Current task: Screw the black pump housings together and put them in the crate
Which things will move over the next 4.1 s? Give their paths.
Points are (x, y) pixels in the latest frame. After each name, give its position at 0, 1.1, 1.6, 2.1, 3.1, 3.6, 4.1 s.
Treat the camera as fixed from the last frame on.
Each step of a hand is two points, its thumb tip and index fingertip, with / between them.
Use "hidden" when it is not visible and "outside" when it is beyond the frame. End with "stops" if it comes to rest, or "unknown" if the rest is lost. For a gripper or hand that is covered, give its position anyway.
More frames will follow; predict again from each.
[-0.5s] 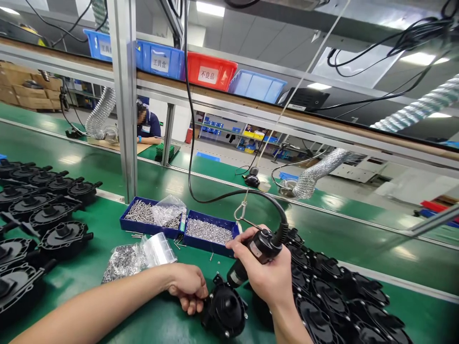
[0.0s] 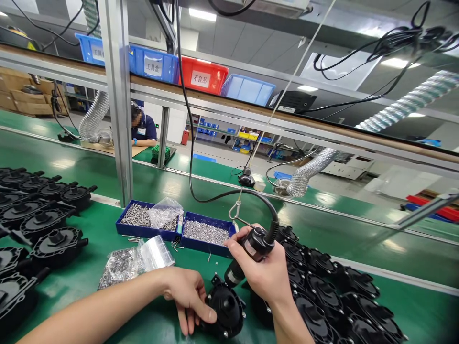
black electric screwdriver: (250, 254) hidden hidden (270, 255) (241, 263) (240, 266) (238, 271)
black pump housing: (224, 310) hidden hidden (226, 294) (225, 317) (229, 312) hidden

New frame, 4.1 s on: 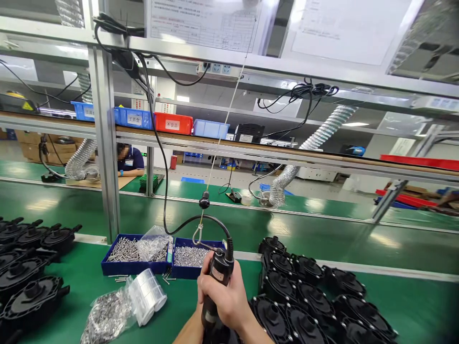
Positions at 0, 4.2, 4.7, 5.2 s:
black electric screwdriver: (217, 285) (223, 255) stops

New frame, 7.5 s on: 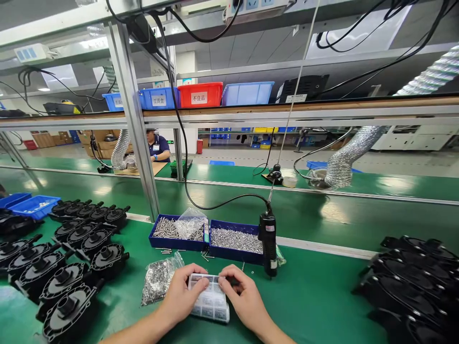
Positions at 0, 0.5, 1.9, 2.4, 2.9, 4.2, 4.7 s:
black pump housing: hidden hidden outside outside outside (288, 337) (286, 338)
roll of silver labels: (209, 296) (206, 295) hidden hidden (212, 277) stops
small silver label: hidden hidden hidden hidden hidden (350, 321) (369, 326)
right hand: (219, 278)/(219, 283) (222, 279)/(218, 280) (324, 294)/(333, 271) (412, 342)/(448, 303) outside outside outside

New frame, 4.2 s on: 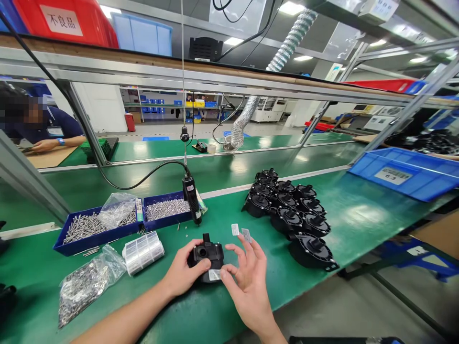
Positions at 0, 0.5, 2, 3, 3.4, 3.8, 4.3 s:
black pump housing: (207, 260) (207, 261) (218, 230) stops
black pump housing: (312, 251) (312, 251) (243, 285) (215, 274) (215, 274) (216, 275) (220, 279)
small silver label: (235, 229) (244, 227) (263, 229) (217, 289) (216, 290) (216, 288) hidden
small silver label: (246, 234) (249, 232) (287, 229) (234, 248) (231, 253) (230, 255) hidden
left hand: (209, 261)/(207, 246) (210, 260)/(207, 245) (227, 302)/(231, 279) (212, 281)/(217, 256) (213, 280)/(218, 255) (213, 280)/(217, 253) (209, 280)/(225, 270)
right hand: (228, 263)/(248, 239) (226, 263)/(249, 237) (256, 269)/(286, 237) (224, 277)/(237, 252) (224, 284)/(233, 258) (224, 283)/(232, 257) (217, 289)/(237, 244)

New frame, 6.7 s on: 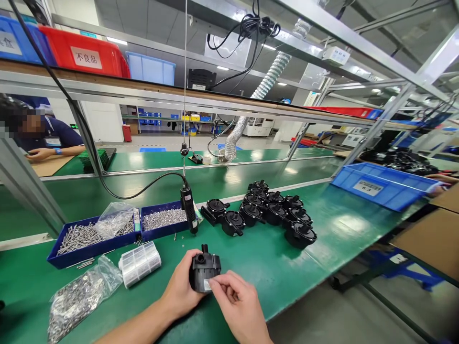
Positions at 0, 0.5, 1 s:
black pump housing: (205, 271) (210, 277) (210, 282)
left hand: (210, 284)/(204, 259) (208, 287)/(206, 261) (199, 279)/(200, 257)
right hand: (212, 281)/(213, 292) (211, 283)/(225, 250) (233, 217)/(234, 211)

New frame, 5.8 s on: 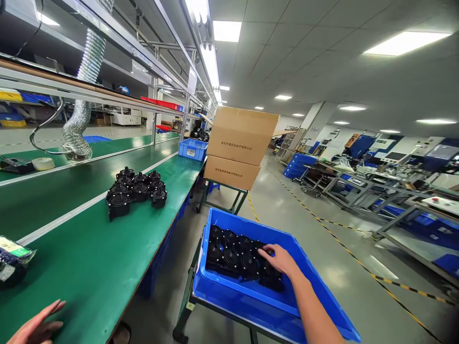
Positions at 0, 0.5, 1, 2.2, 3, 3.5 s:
black pump housing: (271, 271) (253, 269) hidden hidden hidden hidden
right hand: (258, 255)/(261, 255) (249, 259)/(253, 265) (76, 294)/(80, 292) outside outside outside

